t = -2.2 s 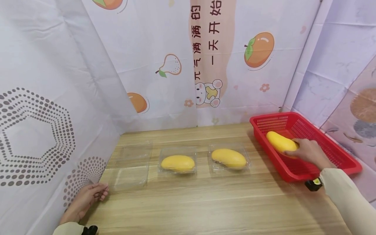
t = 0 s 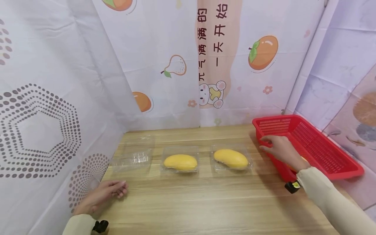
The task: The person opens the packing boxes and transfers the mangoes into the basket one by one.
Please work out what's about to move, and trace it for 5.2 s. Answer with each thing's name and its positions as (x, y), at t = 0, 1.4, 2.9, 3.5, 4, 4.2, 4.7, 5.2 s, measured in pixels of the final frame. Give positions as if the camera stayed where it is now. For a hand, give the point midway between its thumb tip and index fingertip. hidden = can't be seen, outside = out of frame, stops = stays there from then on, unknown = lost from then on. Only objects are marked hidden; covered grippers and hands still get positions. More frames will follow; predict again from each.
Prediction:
left hand: (122, 187) (156, 178) (159, 175) stops
right hand: (261, 145) (202, 159) (174, 167) (168, 170) (164, 170) (162, 170) (159, 173) (161, 173)

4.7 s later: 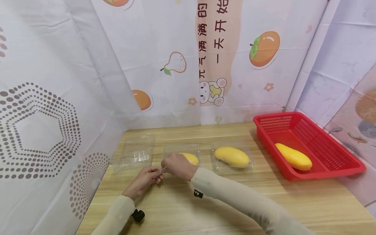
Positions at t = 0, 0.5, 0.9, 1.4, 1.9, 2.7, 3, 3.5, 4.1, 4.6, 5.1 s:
right hand: (160, 171) (162, 172) (161, 172) (162, 171) (163, 171) (163, 172) (164, 171) (167, 168) (180, 168) stops

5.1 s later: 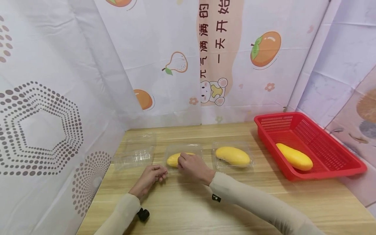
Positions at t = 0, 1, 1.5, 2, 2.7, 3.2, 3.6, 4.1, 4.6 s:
right hand: (178, 166) (178, 164) (177, 157) (189, 142) (196, 132) (198, 128) (198, 133) (198, 138) (198, 141)

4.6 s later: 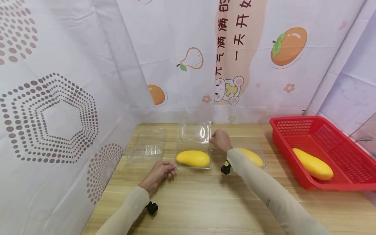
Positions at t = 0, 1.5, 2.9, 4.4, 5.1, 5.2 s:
right hand: (210, 140) (197, 155) (199, 162) (197, 158) stops

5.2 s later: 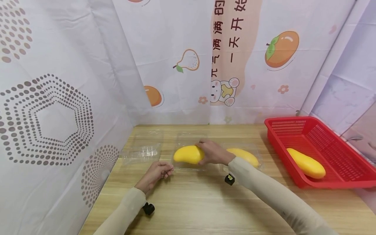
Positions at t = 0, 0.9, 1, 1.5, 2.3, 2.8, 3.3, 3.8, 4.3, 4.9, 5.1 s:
yellow mango: (191, 155) (197, 151) (197, 150) (200, 147) (206, 146) (210, 145) (215, 144) (220, 143) (224, 141) (231, 140) (234, 139)
right hand: (195, 156) (202, 152) (203, 151) (206, 150) (212, 148) (216, 147) (221, 146) (226, 145) (231, 144) (238, 143) (240, 143)

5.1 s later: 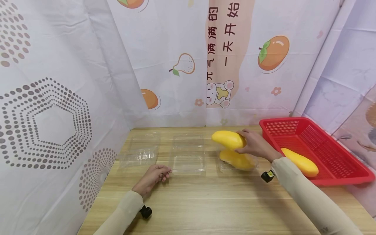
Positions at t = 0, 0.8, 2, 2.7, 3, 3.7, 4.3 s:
yellow mango: (229, 140) (236, 137) (250, 133) (262, 132) (266, 131) (276, 131) (286, 136)
right hand: (235, 143) (242, 142) (256, 137) (268, 136) (271, 136) (281, 136) (291, 140)

